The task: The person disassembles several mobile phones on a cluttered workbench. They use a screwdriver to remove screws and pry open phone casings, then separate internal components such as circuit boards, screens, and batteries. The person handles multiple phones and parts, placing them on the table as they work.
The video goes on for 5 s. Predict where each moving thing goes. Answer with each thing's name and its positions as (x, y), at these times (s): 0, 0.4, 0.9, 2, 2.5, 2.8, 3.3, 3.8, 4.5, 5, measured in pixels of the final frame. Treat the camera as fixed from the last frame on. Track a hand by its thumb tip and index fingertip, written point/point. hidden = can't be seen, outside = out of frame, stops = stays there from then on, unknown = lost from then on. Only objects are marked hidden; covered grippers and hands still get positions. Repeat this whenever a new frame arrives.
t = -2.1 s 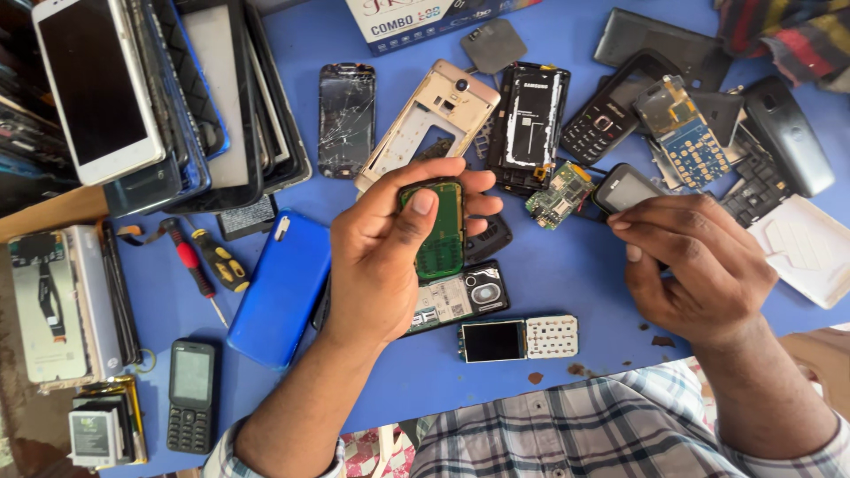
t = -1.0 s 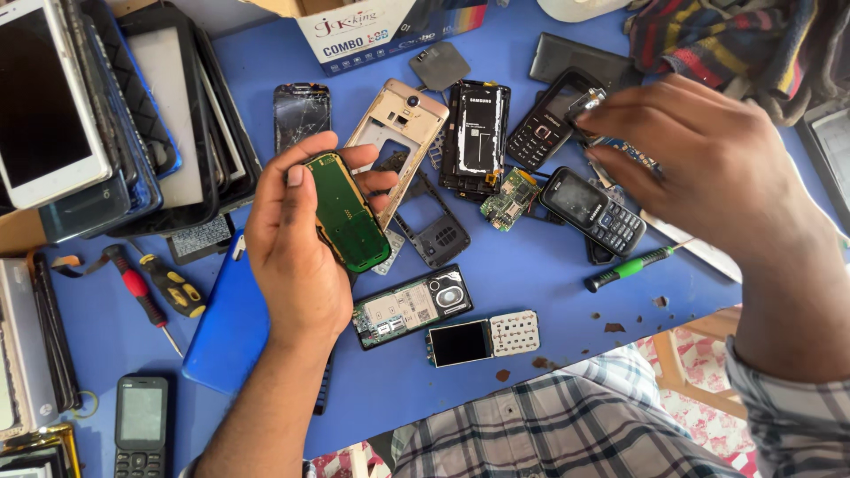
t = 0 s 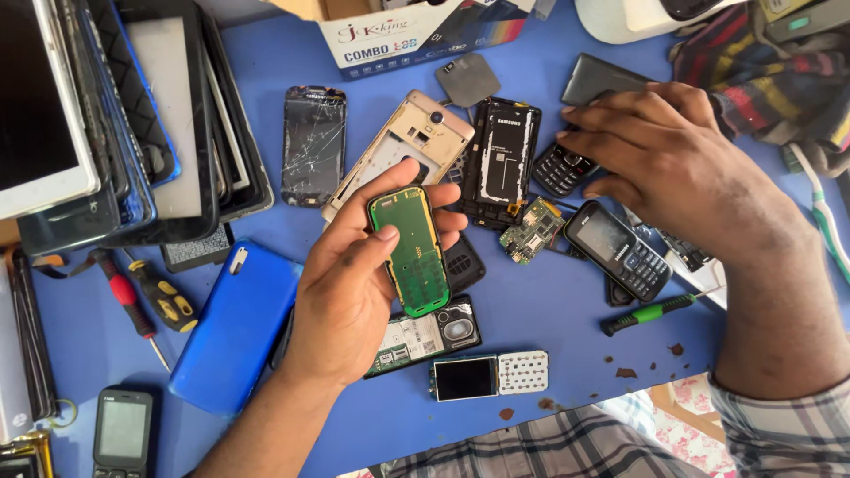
rounded green circuit board: (410, 251) (424, 268) (437, 272) (431, 260) (435, 277) (430, 264) (421, 245) hidden hidden (427, 235)
black phone front cover with keypad: (574, 157) (588, 115) (562, 162) (479, 216) (463, 232) (458, 233) (468, 231) (482, 240) (490, 238) (588, 132)
left hand: (387, 226)/(416, 168) (409, 239)/(441, 182) (422, 234)/(452, 185) (415, 236)/(442, 179) (407, 244)/(454, 185) (406, 246)/(448, 180) (441, 264)/(434, 174) (485, 286)/(444, 186) (490, 305)/(439, 204) (446, 266)/(411, 178)
right hand: (588, 194)/(569, 141) (625, 137)/(615, 127) (644, 196)/(611, 186) (513, 257)/(508, 196) (505, 264)/(498, 210) (499, 270)/(494, 213) (505, 262)/(492, 208) (499, 309)/(478, 225) (515, 294)/(502, 225) (572, 225)/(596, 128)

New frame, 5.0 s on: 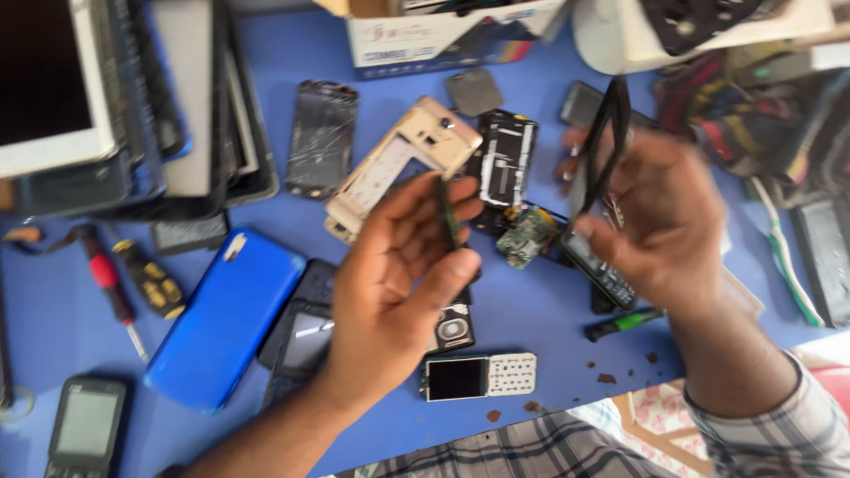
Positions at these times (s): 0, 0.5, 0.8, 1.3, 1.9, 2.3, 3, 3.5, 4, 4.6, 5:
rounded green circuit board: (450, 228) (437, 241) (439, 242) (431, 244) (431, 242) (428, 239) (418, 240) (412, 244) (411, 243) stops
black phone front cover with keypad: (600, 149) (652, 146) (643, 135) (576, 96) (576, 96) (576, 96) (576, 96) (576, 96) (576, 96) (576, 96) hidden
blue keypad circuit board: (629, 199) (629, 199) (629, 199) (628, 192) hidden hidden (647, 141) stops
dark gray phone back cover: (611, 176) (611, 176) (611, 176) (596, 177) hidden hidden (622, 120) stops
black Samsung smartphone body: (505, 167) (505, 167) (505, 167) (505, 167) (505, 167) (505, 167) (505, 167) (509, 174) (539, 149) (525, 162) (522, 156)
black Samsung battery: (507, 161) (507, 161) (507, 161) (507, 161) (507, 161) (507, 161) (507, 161) (511, 169) (542, 146) (527, 163) (525, 157)
left hand: (467, 260)/(439, 173) (425, 220)/(458, 205) (429, 220)/(456, 208) (423, 219)/(450, 215) (425, 220)/(448, 217) (421, 215)/(444, 210) (415, 213)/(436, 199) (409, 220)/(433, 209) (406, 220)/(430, 206) (404, 220)/(427, 205) (404, 218)/(424, 201)
right hand: (580, 233)/(609, 145) (669, 195)/(677, 121) (660, 173)/(671, 118) (606, 211)/(630, 145) (680, 142)/(691, 129) (688, 136)/(690, 125) (528, 251)/(537, 185) (520, 237)/(516, 201) (577, 177)/(582, 158) (537, 227)/(544, 203) (527, 216)/(531, 189)

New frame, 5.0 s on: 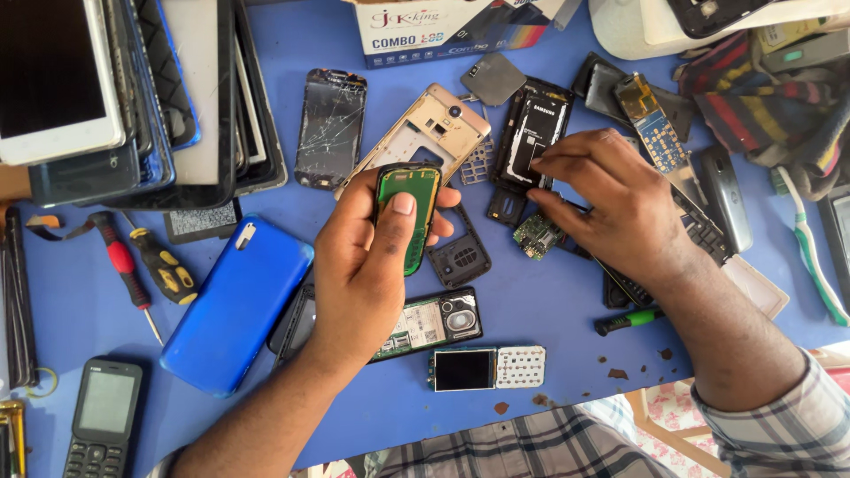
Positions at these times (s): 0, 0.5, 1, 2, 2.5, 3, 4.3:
small green circuit board with screen: (541, 231) (545, 224) (562, 218) (579, 171) (580, 174) (614, 164) (542, 271)
left hand: (405, 196)/(427, 179) (401, 196)/(423, 176) (407, 195)/(425, 179) (417, 192)/(434, 173) (416, 195)/(434, 181) (427, 198)/(446, 187) (528, 302)/(524, 237)
right hand: (536, 197)/(540, 168) (548, 231)/(555, 176) (561, 228)/(563, 208) (581, 207)/(602, 175) (585, 197)/(597, 159) (597, 176)/(606, 141) (565, 268)/(543, 222)

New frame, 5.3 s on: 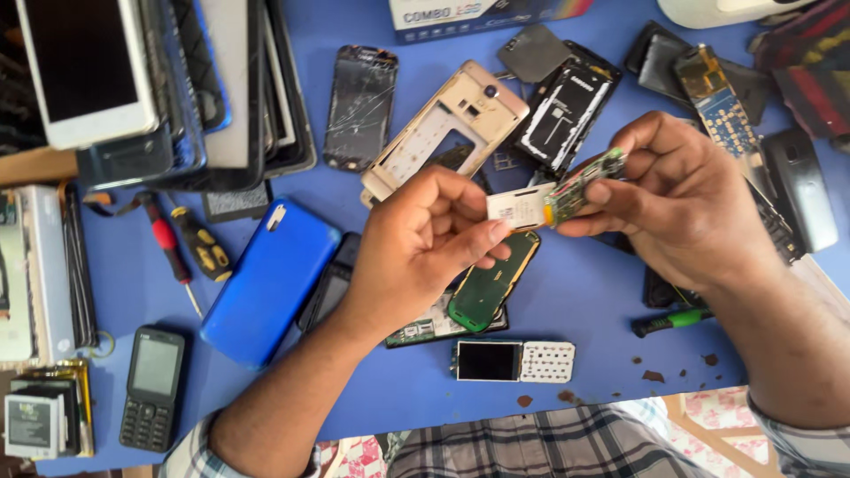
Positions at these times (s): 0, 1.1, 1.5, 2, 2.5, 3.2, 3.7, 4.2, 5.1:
blue keypad circuit board: (719, 106) (719, 106) (719, 106) (719, 106) (719, 106) (746, 100) (728, 87) stops
small green circuit board with screen: (555, 197) (562, 258) (526, 218) (479, 186) (454, 168) (494, 192) (485, 157) (488, 174) (474, 178)
black Samsung keypad phone: (707, 249) (707, 249) (707, 249) (707, 249) (707, 249) (707, 249) (707, 249) (719, 251) (710, 173)
left hand: (498, 229)/(484, 207) (534, 294)/(514, 174) (517, 229)/(519, 226) (464, 201)/(469, 167) (440, 176)/(443, 160) (484, 202)/(487, 187) (474, 170)/(475, 167) (472, 178)/(475, 182) (461, 177)/(459, 188)
right hand: (603, 184)/(609, 158) (582, 290)/(614, 312) (549, 260)/(564, 262) outside (689, 167)/(703, 138) outside (739, 289)/(802, 222) (700, 281)/(735, 228) (611, 248)/(632, 191)

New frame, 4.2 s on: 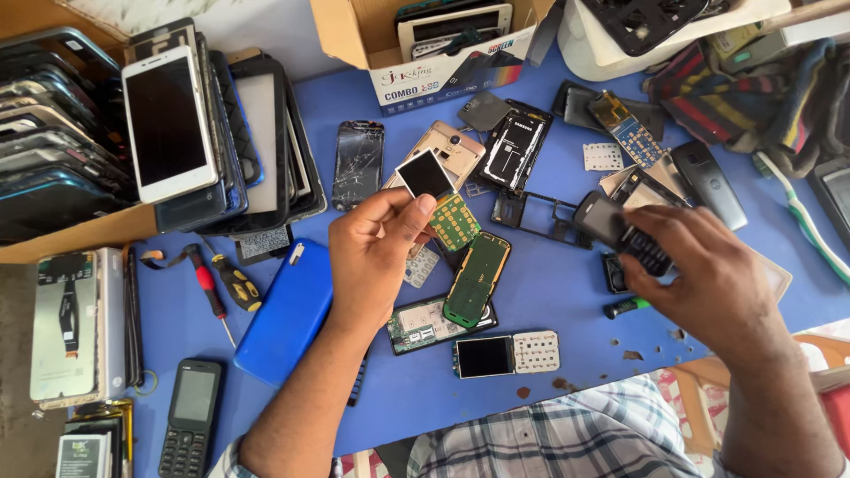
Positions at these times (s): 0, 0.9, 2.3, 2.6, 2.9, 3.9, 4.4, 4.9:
small green circuit board with screen: (440, 199) (429, 201) (413, 192) (438, 207) (437, 205) (381, 175) (337, 183) (350, 181)
black Samsung keypad phone: (627, 235) (602, 180) (557, 148) stops
black plastic phone midframe: (545, 216) (540, 219) (457, 165) (451, 177) (443, 183) (493, 180) (514, 162) (527, 209)
left hand: (428, 202)/(432, 209) (418, 201)/(420, 212) (402, 194)/(403, 196) (428, 207)/(414, 198) (425, 205)/(412, 199) (362, 198)/(381, 197) (303, 187)/(331, 194) (324, 184)/(342, 195)
right hand: (620, 260)/(629, 214) (550, 249)/(551, 201) (468, 199)/(434, 168) (467, 213)/(436, 184) (465, 220)/(427, 190) (504, 175)/(486, 173) (514, 169)/(505, 148) (530, 209)/(521, 187)

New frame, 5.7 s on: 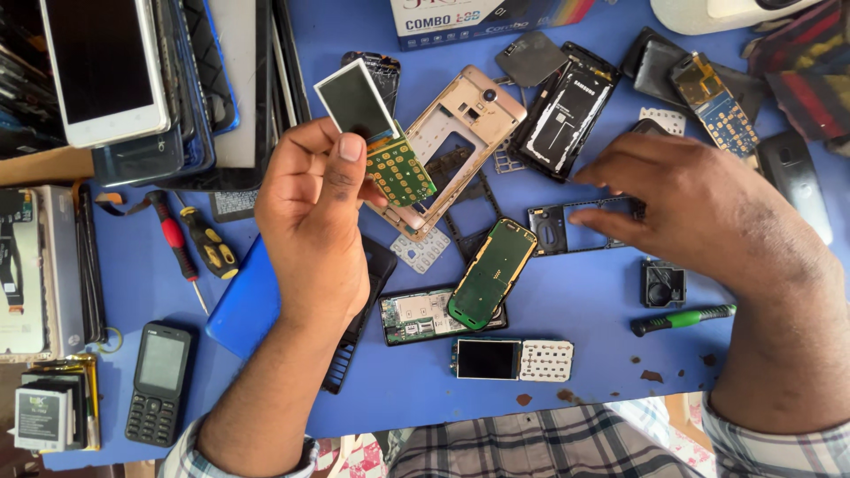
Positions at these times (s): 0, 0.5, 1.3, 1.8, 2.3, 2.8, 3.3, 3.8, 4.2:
black Samsung battery: (566, 116) (566, 116) (562, 145) (582, 138) (673, 60) (691, 61) (681, 77) (677, 80) (683, 76)
small green circuit board with screen: (376, 134) (386, 139) (391, 147) (392, 146) (392, 146) (393, 145) (396, 148) stops
left hand: (350, 144)/(354, 136) (365, 148)/(362, 137) (371, 149)/(374, 144) (374, 150)/(374, 142) (374, 150)/(374, 141) (376, 149)/(373, 144) (380, 151)/(376, 145) stops
right hand: (584, 220)/(593, 180) (537, 185)/(544, 120) (534, 202)/(560, 100) (568, 188)/(582, 85) (786, 45)/(663, 59) (829, 26)/(666, 69) (805, 36)/(665, 56) (796, 31)/(665, 64) (791, 34)/(671, 57)

